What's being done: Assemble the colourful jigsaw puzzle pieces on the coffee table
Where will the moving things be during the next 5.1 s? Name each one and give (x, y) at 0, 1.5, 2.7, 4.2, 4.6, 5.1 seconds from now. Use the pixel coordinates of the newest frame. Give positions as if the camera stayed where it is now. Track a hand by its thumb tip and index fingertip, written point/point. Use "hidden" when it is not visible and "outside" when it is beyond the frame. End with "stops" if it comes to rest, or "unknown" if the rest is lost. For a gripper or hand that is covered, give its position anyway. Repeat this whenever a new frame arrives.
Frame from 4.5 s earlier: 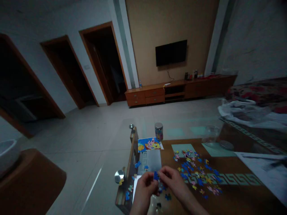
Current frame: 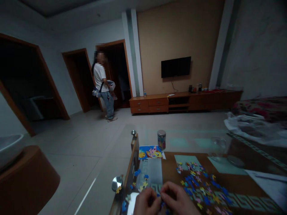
blue jigsaw piece: hidden (149, 189) (150, 194) (153, 192) (153, 189) (153, 193)
dark blue jigsaw piece: hidden (168, 200) (155, 197) (157, 189) (158, 188) (158, 194)
left hand: (164, 197)/(157, 206) (153, 194)/(150, 182) (156, 200)/(153, 192) (152, 185)/(151, 184) (155, 190)/(153, 188) (155, 195)/(153, 191)
right hand: (159, 194)/(162, 197) (171, 205)/(166, 200) (157, 199)/(156, 197) (157, 190)/(160, 194) stops

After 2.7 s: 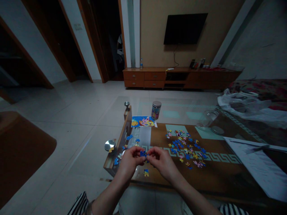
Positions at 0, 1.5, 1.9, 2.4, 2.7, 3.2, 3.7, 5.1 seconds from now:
dark blue jigsaw piece: (146, 155) (149, 150) (149, 149) (149, 153) (148, 153) (149, 154) hidden hidden
left hand: (147, 158)/(144, 152) (145, 147)/(143, 146) (147, 151)/(145, 149) (147, 154)/(145, 152) (147, 154)/(145, 151) (146, 155)/(146, 153) (150, 154)/(144, 157) (150, 153)/(145, 155)
right hand: (148, 157)/(147, 156) (148, 151)/(151, 153) (148, 150)/(150, 154) (148, 151)/(152, 156) (148, 151)/(151, 155) (149, 151)/(152, 155) (146, 153)/(150, 156) (147, 150)/(150, 154)

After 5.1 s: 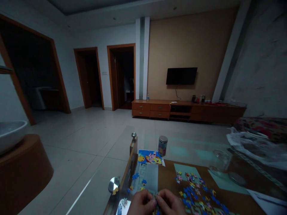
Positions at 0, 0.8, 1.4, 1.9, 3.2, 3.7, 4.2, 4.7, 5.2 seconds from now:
blue jigsaw piece: hidden (154, 199) (155, 199) (155, 199) (154, 201) (148, 196) (143, 191) hidden hidden
left hand: (158, 200)/(151, 204) (156, 200)/(153, 198) (157, 197)/(152, 205) (156, 196)/(151, 207) (151, 197)/(149, 202) unknown
right hand: (155, 195)/(157, 203) (157, 196)/(159, 202) (155, 202)/(158, 206) (156, 203)/(157, 207) unknown

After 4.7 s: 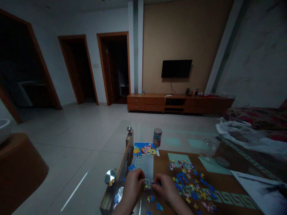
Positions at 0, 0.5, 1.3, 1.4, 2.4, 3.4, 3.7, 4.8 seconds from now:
blue patterned jigsaw piece: (159, 207) (159, 207) (159, 207) (159, 207) (159, 207) (152, 207) (149, 201) (147, 199)
left hand: (142, 183)/(144, 181) (141, 176)/(146, 171) (142, 189)/(145, 186) (142, 188)/(145, 186) (140, 207)/(146, 205) outside outside (143, 205)/(148, 203)
right hand: (155, 186)/(154, 186) (161, 185)/(154, 183) (156, 191)/(151, 185) (156, 190)/(150, 186) (161, 213)/(155, 207) (161, 214)/(155, 211) (157, 209)/(153, 206) outside/(153, 213)

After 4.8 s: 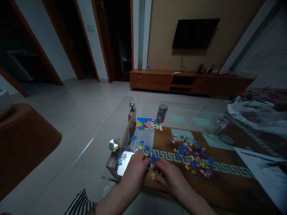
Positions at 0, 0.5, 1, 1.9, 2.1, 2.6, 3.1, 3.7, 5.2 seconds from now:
yellow and blue jigsaw piece: (154, 175) (154, 170) (152, 170) (150, 167) (152, 165) (153, 166) (152, 163) (152, 160) (151, 158)
blue patterned jigsaw piece: (151, 165) hidden hidden hidden hidden hidden hidden (150, 158) (148, 162)
left hand: (145, 168)/(150, 167) (146, 170)/(149, 170) (145, 169)/(148, 171) (144, 166)/(149, 166) (145, 166)/(149, 167) (145, 165)/(150, 165) (146, 166)/(151, 165) (147, 166)/(150, 165) (154, 161)/(152, 164)
right hand: (158, 179)/(155, 174) (159, 173)/(158, 171) (158, 171)/(155, 170) (156, 168)/(152, 165) (158, 168)/(154, 165) (161, 169)/(155, 167) (160, 169)/(154, 167) (156, 165)/(156, 167) (154, 159)/(152, 159)

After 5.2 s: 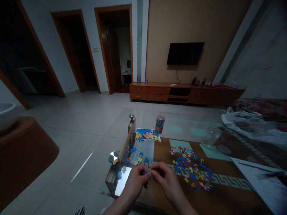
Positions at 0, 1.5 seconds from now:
blue patterned jigsaw piece: (146, 171) (149, 166)
left hand: (152, 173)/(150, 176) (150, 164)/(149, 169)

